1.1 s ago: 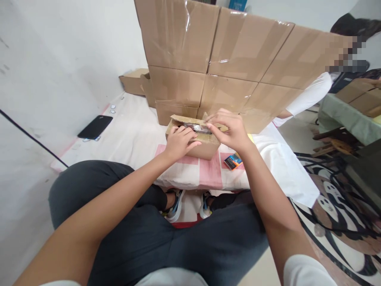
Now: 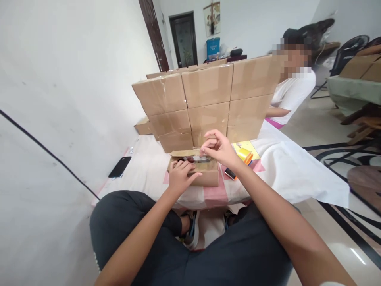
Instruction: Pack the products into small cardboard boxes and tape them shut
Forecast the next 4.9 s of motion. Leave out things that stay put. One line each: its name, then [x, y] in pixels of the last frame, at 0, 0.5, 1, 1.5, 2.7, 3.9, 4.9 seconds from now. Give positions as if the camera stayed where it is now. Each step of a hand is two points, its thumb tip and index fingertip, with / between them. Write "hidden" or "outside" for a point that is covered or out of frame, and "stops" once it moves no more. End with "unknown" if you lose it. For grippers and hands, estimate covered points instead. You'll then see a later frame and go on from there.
small cardboard box: [195, 168] [200, 166] [199, 169] [198, 170] [199, 170] [198, 172] [211, 139]
strip of clear tape: [202, 151] [210, 152] [200, 151] [203, 157] [202, 158] [201, 161] hidden
left hand: [200, 172]/[194, 169] [206, 173]/[202, 150] [205, 182]/[201, 154] [205, 180]/[208, 164] [205, 181]/[208, 169] [204, 184]/[208, 171] [186, 174]/[180, 160]
right hand: [201, 150]/[205, 139] [213, 153]/[216, 142] [204, 148]/[209, 139] [206, 152]/[208, 144] [205, 154]/[210, 155] [206, 158]/[201, 157] [228, 155]/[243, 128]

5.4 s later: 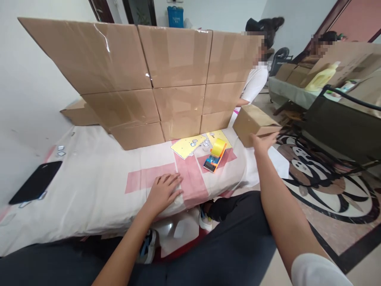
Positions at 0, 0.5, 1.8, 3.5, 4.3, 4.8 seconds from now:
small cardboard box: [255, 127] [246, 119] hidden hidden [245, 121] [245, 121]
small cardboard box: [79, 113] [79, 113] [76, 107] [51, 115] [63, 117] [45, 125]
blue snack bag: hidden hidden hidden [96, 111] [120, 155] [158, 161]
left hand: [181, 191]/[183, 180] [171, 178]/[172, 179] [73, 133]/[80, 131] [80, 132]/[41, 129] [83, 133]/[46, 131] unknown
right hand: [250, 136]/[279, 135] [225, 123]/[228, 121] [88, 107]/[91, 109] [88, 125]/[92, 120] [139, 144]/[133, 145] [171, 168]/[164, 152]

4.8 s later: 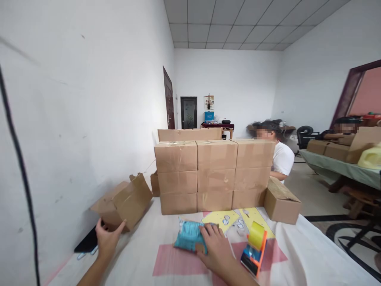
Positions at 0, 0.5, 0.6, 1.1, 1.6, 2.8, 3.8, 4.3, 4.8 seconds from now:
small cardboard box: [130, 189] [120, 204] [117, 206] [98, 204] [115, 206] [177, 247] [178, 248] [186, 257] [185, 260]
blue snack bag: [192, 237] [193, 232] [193, 232] [198, 238] [211, 247] [219, 241] [244, 223] [248, 209] [185, 250]
right hand: [203, 251]/[198, 227] [208, 244]/[204, 230] [210, 244]/[205, 235] [216, 255]/[212, 243] [226, 260]/[224, 244] [226, 263]/[224, 230] [243, 223]/[230, 218] [250, 216]/[244, 201] [204, 264]/[205, 269]

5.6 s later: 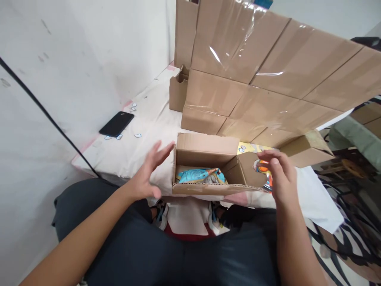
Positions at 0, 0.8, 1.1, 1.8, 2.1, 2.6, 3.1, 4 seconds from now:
small cardboard box: [208, 168] [206, 175] [211, 179] [214, 174] [211, 173] [211, 160] [213, 156] [213, 161]
orange and blue tape dispenser with yellow tape: [264, 172] [264, 172] [264, 172] [259, 173] [257, 173] [254, 172] [253, 170] [266, 175]
left hand: [163, 197]/[166, 146] [179, 159]/[181, 140] [191, 181]/[198, 157] [203, 186]/[204, 163] [202, 179]/[204, 162] [204, 166]/[206, 151] [199, 163]/[208, 152] [237, 200]/[248, 195]
right hand: [268, 159]/[258, 152] [242, 170]/[241, 152] [247, 182]/[241, 171] unknown

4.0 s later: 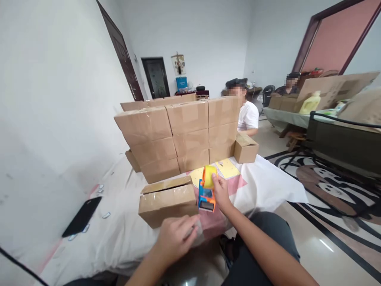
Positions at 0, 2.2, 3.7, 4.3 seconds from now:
orange and blue tape dispenser with yellow tape: [208, 188] hidden [227, 175] [227, 175]
strip of clear tape: hidden hidden [214, 203] [176, 186]
left hand: [193, 224]/[199, 214] [217, 224]/[212, 242] [199, 216]/[196, 211] [186, 207]/[173, 183]

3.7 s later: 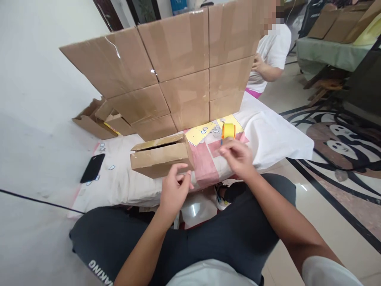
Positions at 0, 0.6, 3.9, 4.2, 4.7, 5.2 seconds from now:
small cardboard box: [94, 122] [94, 122] [118, 144] [111, 144] [106, 143] [116, 147]
yellow snack box: hidden hidden [86, 126] [110, 129] [97, 132] [47, 100]
strip of clear tape: [205, 161] [166, 144] hidden hidden hidden hidden
left hand: [189, 172]/[188, 167] [179, 164]/[162, 141] [102, 157]/[96, 154] [114, 134]/[105, 124] [95, 133]/[89, 136] [34, 126]/[36, 115]
right hand: [221, 150]/[221, 154] [168, 146]/[171, 141] [182, 136]/[182, 137] [178, 143]/[180, 144] [182, 147]/[177, 148] [191, 154]/[180, 154]

